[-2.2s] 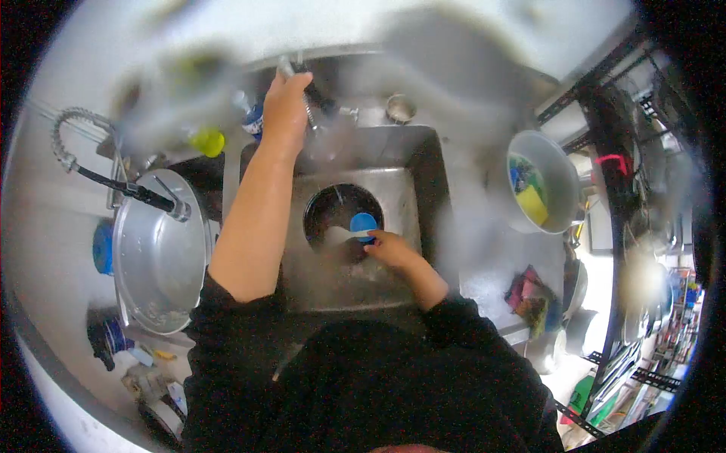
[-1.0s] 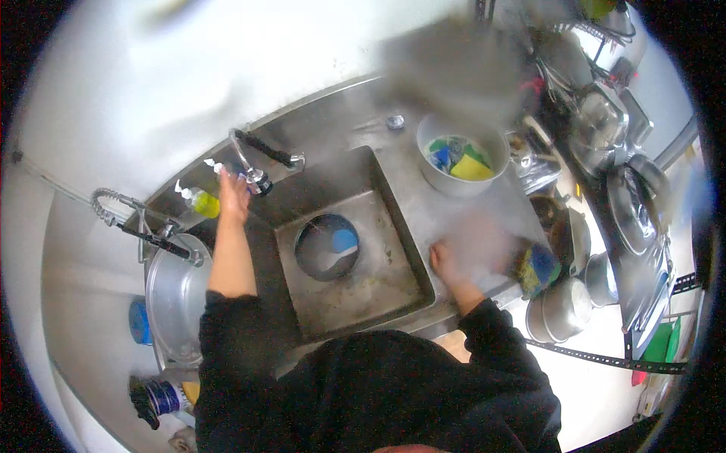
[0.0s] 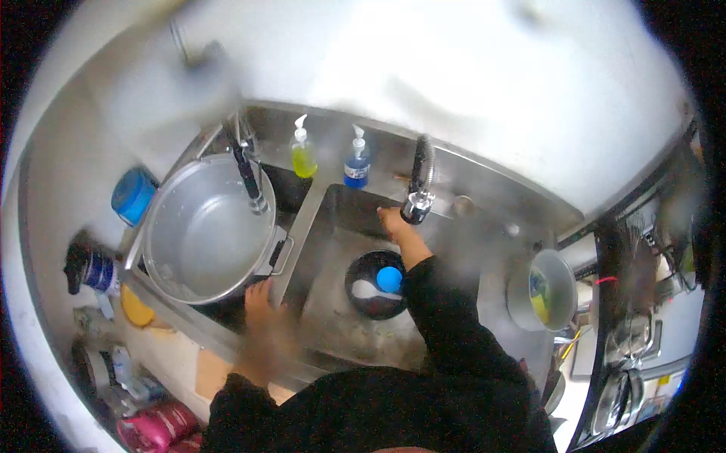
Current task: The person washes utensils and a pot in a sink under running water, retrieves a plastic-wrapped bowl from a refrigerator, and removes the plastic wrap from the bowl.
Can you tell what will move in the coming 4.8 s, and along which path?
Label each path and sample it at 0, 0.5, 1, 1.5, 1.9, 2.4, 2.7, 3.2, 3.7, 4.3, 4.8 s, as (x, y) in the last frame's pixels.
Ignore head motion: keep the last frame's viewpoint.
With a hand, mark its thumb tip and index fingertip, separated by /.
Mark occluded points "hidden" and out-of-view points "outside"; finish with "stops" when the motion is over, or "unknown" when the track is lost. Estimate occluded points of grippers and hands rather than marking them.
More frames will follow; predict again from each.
right hand: (378, 208)/(379, 220) (383, 245)/(387, 252) (428, 213)/(423, 225) (423, 102)/(423, 117) (436, 133)/(432, 123) (413, 171)/(427, 143) (403, 162)/(412, 142) (407, 161)/(411, 153) (400, 153)/(409, 153) stops

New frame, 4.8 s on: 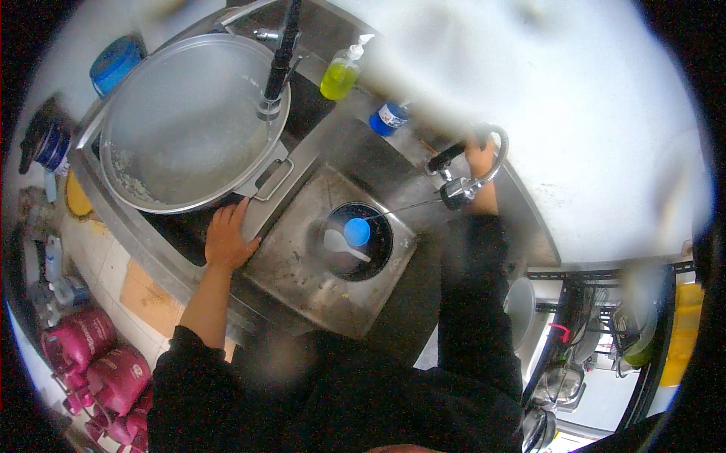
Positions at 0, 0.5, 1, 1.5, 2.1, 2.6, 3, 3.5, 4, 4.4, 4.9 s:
right hand: (468, 127)/(470, 134) (468, 126)/(471, 134) (466, 127)/(470, 130) (443, 156)/(459, 154) (442, 159)/(447, 168) (446, 164)/(451, 164) (445, 167)/(447, 169) (399, 179)/(406, 188) (373, 216)/(375, 221) (357, 231)/(359, 227) (343, 245)/(349, 239)

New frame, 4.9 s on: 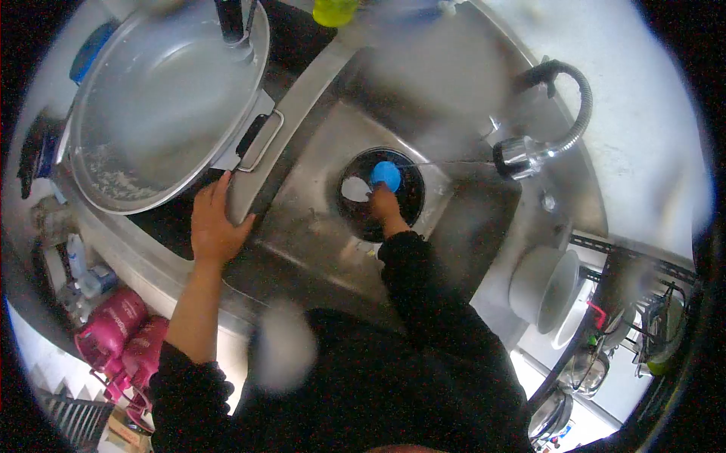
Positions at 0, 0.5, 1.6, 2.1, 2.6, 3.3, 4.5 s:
small blue plastic cup: (385, 176) (386, 171) (368, 157) (363, 164) (371, 150) (383, 188) (380, 199)
right hand: (365, 197)/(373, 189) (386, 187)/(385, 179) (365, 174)/(362, 169) (360, 176)/(357, 172) (367, 167)/(367, 161) (378, 184)/(387, 175) (367, 202)/(375, 182)

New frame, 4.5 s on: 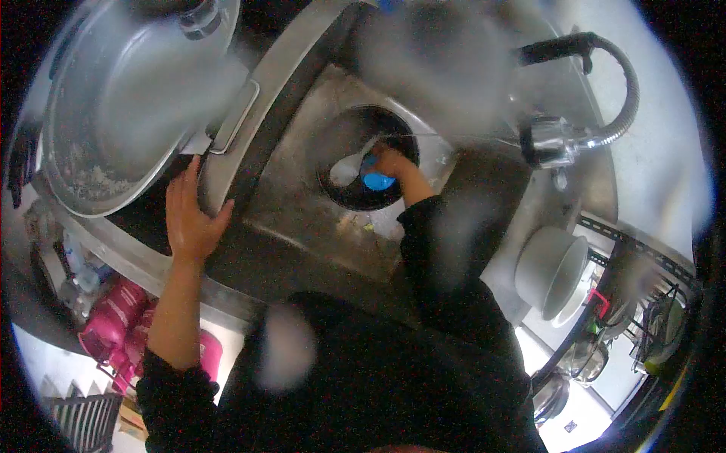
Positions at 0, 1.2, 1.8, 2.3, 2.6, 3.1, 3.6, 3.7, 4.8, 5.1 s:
small blue plastic cup: (378, 173) (375, 162) (357, 140) (362, 131) (378, 140) (369, 140) (376, 141) (384, 135) (385, 144) (385, 144)
right hand: (363, 174)/(373, 151) (376, 164)/(377, 144) (355, 153)/(361, 132) (355, 137)/(373, 126) (366, 139)/(389, 134) (358, 155)/(371, 145) (366, 159)/(375, 148) (373, 158)/(380, 145) (345, 154)/(351, 144) (345, 152)/(349, 139)

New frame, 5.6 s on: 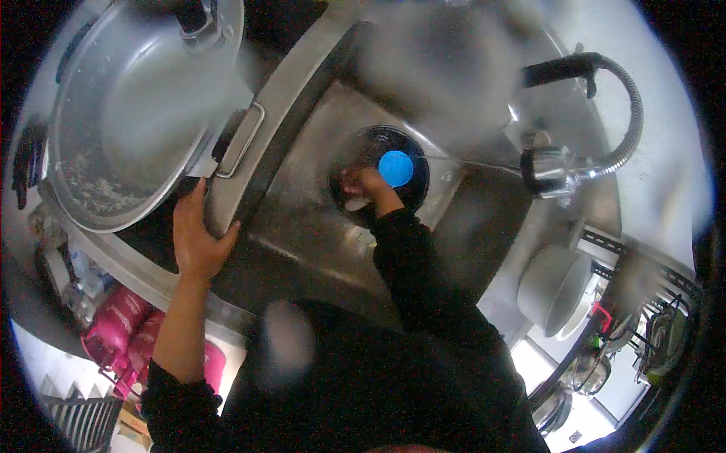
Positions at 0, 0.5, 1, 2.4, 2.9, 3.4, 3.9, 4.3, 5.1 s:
right hand: (350, 178)/(347, 175) (422, 146)/(416, 150) (435, 142)/(424, 141) (455, 154)/(441, 151) (454, 150)/(442, 145) (482, 136)/(478, 160) (424, 159)/(427, 150) (446, 133)/(449, 123) (529, 112)/(508, 99)

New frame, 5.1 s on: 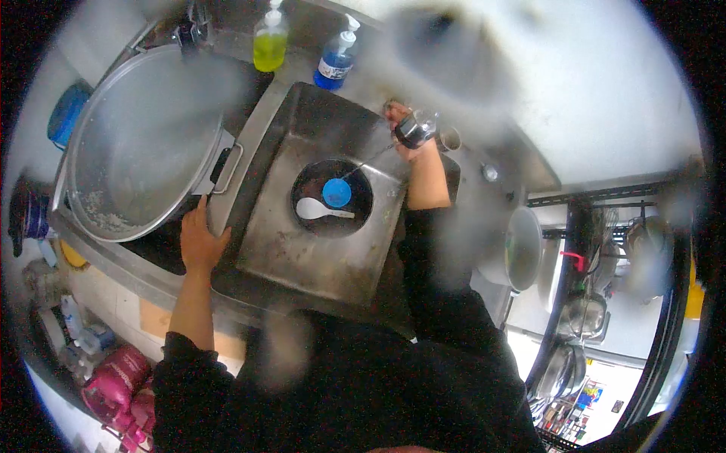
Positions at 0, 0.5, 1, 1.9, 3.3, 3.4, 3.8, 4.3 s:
small blue plastic cup: (336, 193) (336, 193) (336, 193) (336, 193) (334, 191) (335, 190) (331, 188) (308, 190)
right hand: (411, 107)/(394, 104) (358, 140)/(361, 145) (379, 136)/(384, 145) (378, 133)/(381, 144) (331, 204)/(331, 196) (333, 205)/(332, 199) (331, 197)/(329, 193) (308, 182)/(306, 181)

